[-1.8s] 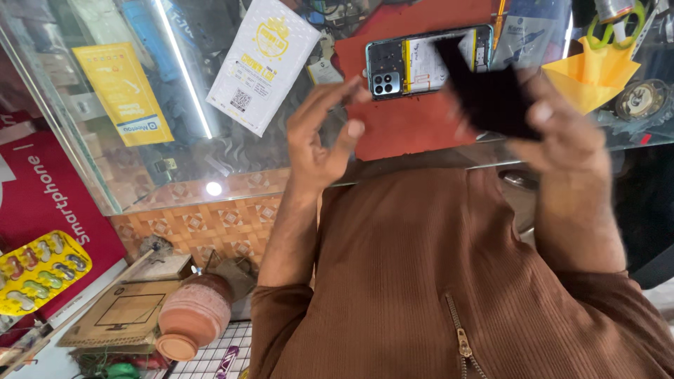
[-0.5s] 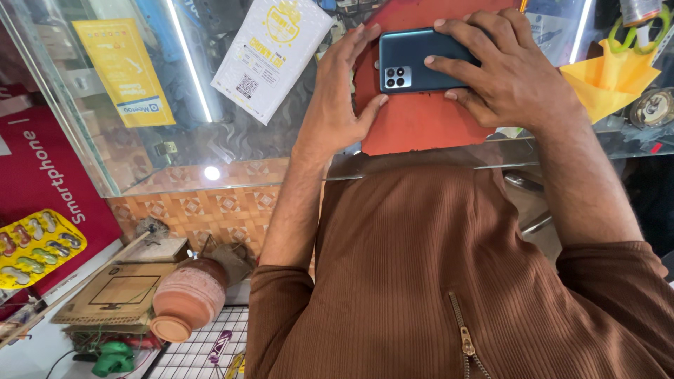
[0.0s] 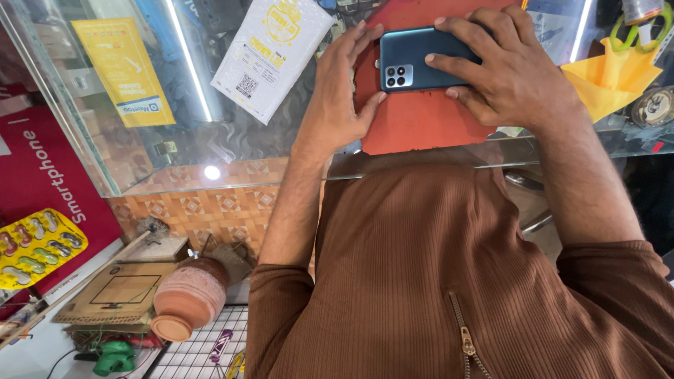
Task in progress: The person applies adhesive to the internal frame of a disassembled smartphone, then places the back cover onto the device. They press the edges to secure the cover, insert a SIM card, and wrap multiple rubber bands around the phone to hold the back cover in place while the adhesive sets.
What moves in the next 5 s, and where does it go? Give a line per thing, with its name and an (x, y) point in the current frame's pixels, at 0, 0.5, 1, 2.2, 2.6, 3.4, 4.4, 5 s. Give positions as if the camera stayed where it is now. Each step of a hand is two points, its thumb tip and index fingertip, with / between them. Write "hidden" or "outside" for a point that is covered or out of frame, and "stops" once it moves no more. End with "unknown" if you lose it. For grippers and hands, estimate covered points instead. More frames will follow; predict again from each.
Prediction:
smartphone: (440, 59) (442, 58) (440, 57) (434, 81) (444, 82) (460, 86) (468, 95) (468, 97)
blue phone back cover: (440, 59) (442, 58) (440, 57) (434, 83) (444, 83) (459, 86) (468, 95) (468, 97)
left hand: (382, 96)/(360, 22) (381, 93)/(379, 31) (395, 99)/(397, 72) (402, 95)/(423, 71) (417, 91)/(428, 63) (420, 90)/(440, 73) (444, 105)/(455, 87) (452, 105)/(455, 91)
right hand: (450, 95)/(433, 60) (454, 96)/(435, 62) (452, 98)/(436, 65) (455, 87)/(447, 79) (458, 103)/(458, 72) (551, 80)/(563, 53) (496, 111)/(484, 96) (494, 116)/(506, 93)

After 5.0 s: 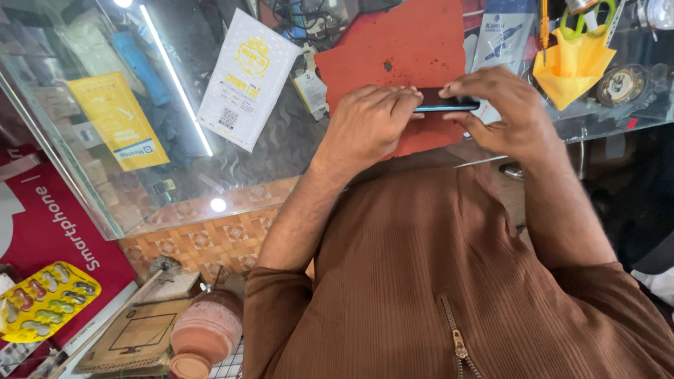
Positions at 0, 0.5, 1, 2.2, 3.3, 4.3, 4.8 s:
smartphone: (427, 102) (416, 123) (386, 128) (387, 118) (402, 116) (396, 126) (393, 91)
blue phone back cover: (427, 102) (416, 123) (386, 128) (387, 118) (402, 116) (401, 106) (389, 82)
yellow cloth: (571, 68) (571, 68) (571, 68) (571, 68) (571, 68) (571, 68) (575, 53)
left hand: (413, 112)/(413, 98) (385, 129)/(406, 106) (381, 130)/(395, 104) (372, 136)/(371, 120) (379, 131)/(390, 110) (395, 127)/(396, 110) (386, 109)/(377, 92)
right hand: (456, 116)/(460, 94) (420, 135)/(426, 102) (415, 128)/(413, 112) (429, 114)/(420, 105) (416, 121)/(414, 112) (449, 126)/(460, 75) (526, 78)/(557, 56)

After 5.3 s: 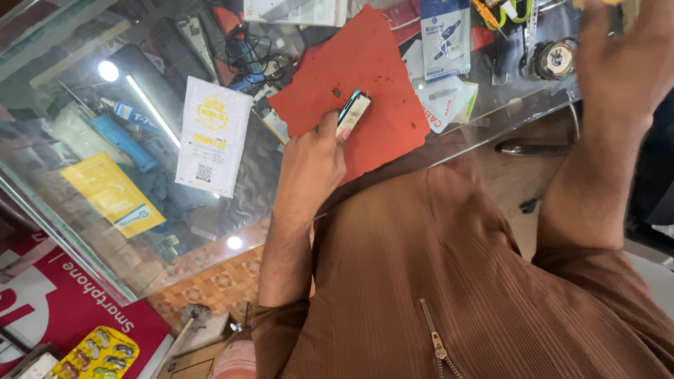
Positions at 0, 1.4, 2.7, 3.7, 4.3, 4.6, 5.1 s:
blue phone back cover: (347, 108) (349, 110) (356, 116) (351, 123) (348, 121) (349, 121) (338, 110)
yellow cloth: (616, 8) (561, 8) stops
SIM card tray: hidden (463, 76) (406, 84) (348, 117) hidden hidden hidden
left hand: (340, 133)/(333, 120) (346, 132)/(338, 121) (354, 135)/(339, 128) (353, 137)/(338, 132) (351, 135)/(338, 134) (352, 135)/(339, 136) (345, 131)/(339, 125)
right hand: (612, 21)/(628, 11) (469, 86)/(470, 65) (413, 100)/(421, 95) (372, 104)/(357, 112) (383, 119)/(347, 117) (380, 110)/(365, 110) (380, 92)/(370, 71)

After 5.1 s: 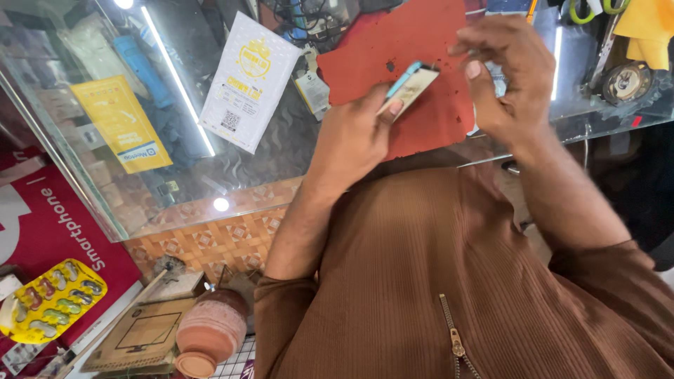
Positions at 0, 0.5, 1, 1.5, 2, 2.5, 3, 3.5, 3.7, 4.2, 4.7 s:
smartphone: (405, 92) (374, 107) (381, 132) (381, 134) (374, 137) (398, 143) (413, 136) (427, 147) (412, 105) (399, 84) (388, 81)
blue phone back cover: (400, 82) hidden hidden hidden (374, 137) (398, 143) (413, 136) (427, 147) hidden hidden hidden
left hand: (403, 105)/(396, 98) (344, 95)/(358, 72) (375, 107)/(363, 86) (378, 112)/(363, 90) (349, 159)/(330, 118) (390, 170)/(383, 163) (398, 165)/(407, 149) (401, 149)/(413, 119) (419, 122)/(423, 105) (399, 88)/(412, 80) (386, 87)/(397, 76)
right hand: (461, 69)/(457, 44) (417, 148)/(429, 131) (414, 132)/(413, 134) (416, 137)/(414, 133) (419, 143)/(411, 128) (444, 135)/(434, 130) (443, 143)/(432, 126) (460, 161)/(468, 138) (510, 195)/(507, 189) outside outside

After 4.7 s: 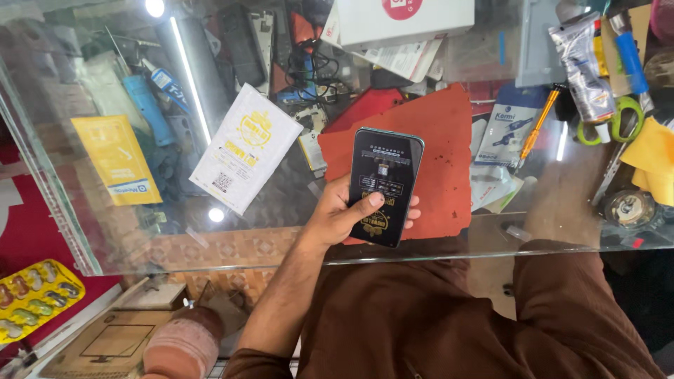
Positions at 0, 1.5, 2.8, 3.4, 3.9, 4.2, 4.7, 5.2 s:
smartphone: (382, 187) (382, 193) (364, 208) (395, 225) (350, 251) (400, 290) (404, 284) (408, 269)
bunch of yellow-green rubber bands: hidden (536, 271) (516, 287) (507, 366) stops
yellow-green rubber band: hidden hidden hidden (462, 199) (467, 286) (468, 291) (458, 280) (435, 273)
left hand: (379, 196)/(393, 182) (381, 202)/(400, 185) (306, 188)/(403, 181) (321, 212)/(423, 204) (315, 245)/(396, 239) (381, 305)/(417, 272) (393, 296)/(409, 265) (396, 281)/(405, 257)
right hand: (563, 25)/(578, 6) (525, 210)/(530, 188) (498, 183)/(503, 182) (480, 191)/(482, 196) (572, 336)/(587, 280) (437, 309)/(454, 278) (433, 293)/(439, 278) (415, 307)/(430, 263)

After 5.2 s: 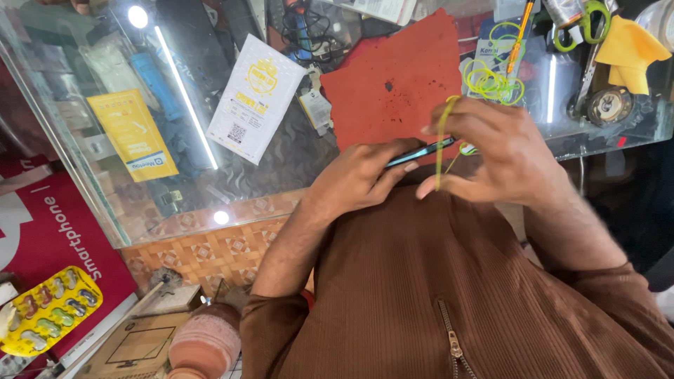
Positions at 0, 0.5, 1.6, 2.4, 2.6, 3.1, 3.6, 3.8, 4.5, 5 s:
smartphone: (417, 156) (364, 134) (401, 156) (380, 140) (358, 124) (383, 135) (317, 136) (382, 144) (413, 148) (407, 126)
yellow-green rubber band: (441, 142) (457, 102) (413, 140) (386, 107) (358, 86) (385, 108) (310, 113) (386, 120) (404, 111) (416, 105)
yellow-green rubber band: (457, 106) (457, 106) (457, 106) (457, 106) (457, 106) (441, 114) (492, 117) (468, 120) (414, 138) (403, 144)
left hand: (408, 169)/(414, 145) (352, 123)/(393, 111) (403, 138)/(418, 162) (342, 100)/(400, 114) (312, 92)/(384, 100) (356, 128)/(398, 105) (301, 135)/(357, 115) (334, 129)/(400, 139) (412, 156)/(393, 156) (393, 127)/(408, 133)
right hand: (427, 180)/(436, 132) (604, 129)/(571, 100) (431, 144)/(432, 120) (473, 81)/(481, 80) (477, 102)/(482, 92) (448, 115)/(451, 117) (667, 79)/(645, 60) (461, 130)/(464, 96) (416, 181)/(425, 133) (441, 141)/(470, 134)

